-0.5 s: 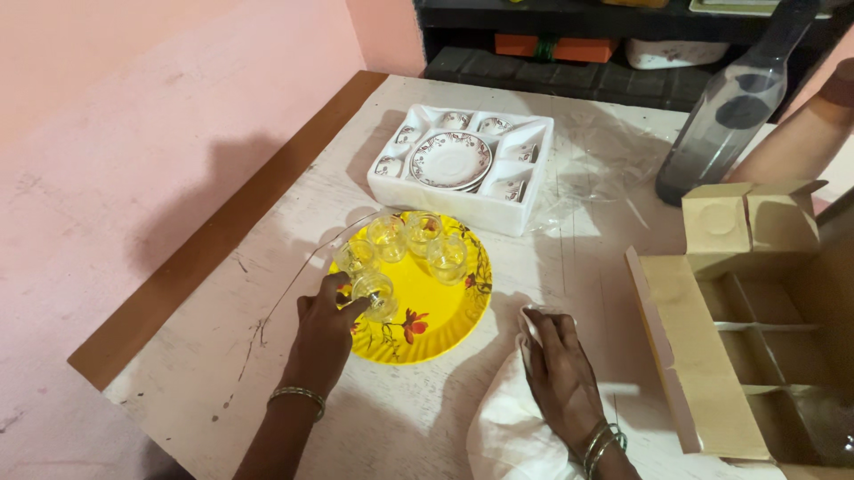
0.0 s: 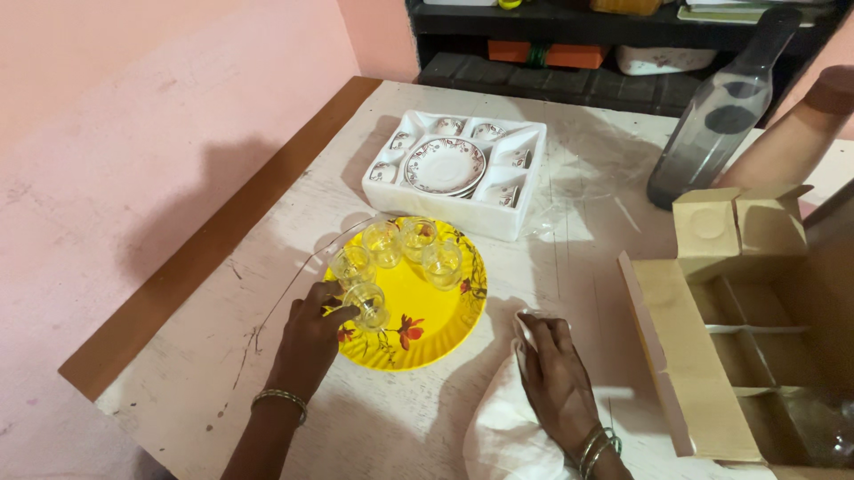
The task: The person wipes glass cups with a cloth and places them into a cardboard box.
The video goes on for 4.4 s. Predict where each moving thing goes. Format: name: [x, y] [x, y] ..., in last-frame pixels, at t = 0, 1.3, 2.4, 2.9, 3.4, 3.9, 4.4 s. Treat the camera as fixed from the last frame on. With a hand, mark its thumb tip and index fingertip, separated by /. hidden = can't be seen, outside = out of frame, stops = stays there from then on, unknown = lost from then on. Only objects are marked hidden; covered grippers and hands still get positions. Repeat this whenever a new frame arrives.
small clear glass cup: [364, 305] [381, 316] stops
left hand: [337, 329]/[355, 311] [335, 286]/[337, 265] [385, 259]/[386, 248] [391, 253]/[391, 238] [411, 255]/[415, 252] [434, 286]/[444, 282] [426, 285]/[444, 283]

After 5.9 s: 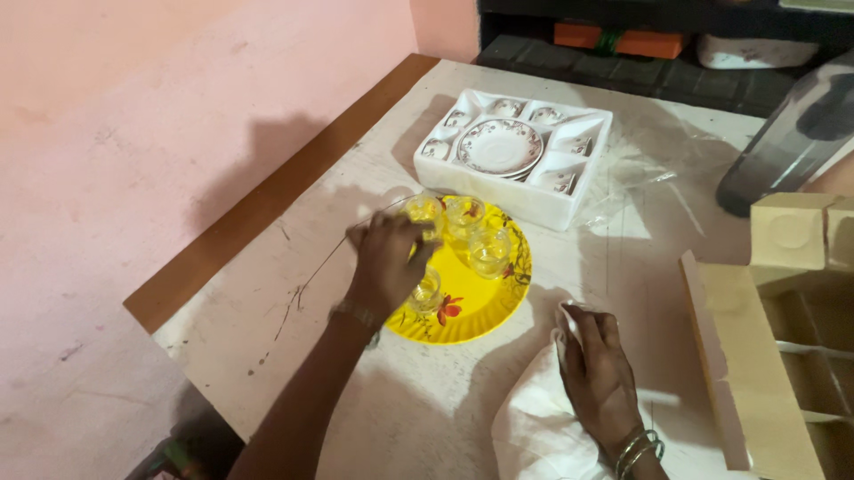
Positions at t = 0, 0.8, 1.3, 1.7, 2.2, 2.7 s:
left hand: [438, 252]/[434, 239] [457, 201]/[458, 200] [417, 206]/[414, 201] [407, 204]/[400, 209] [379, 240]/[377, 239] [398, 227]/[386, 205]

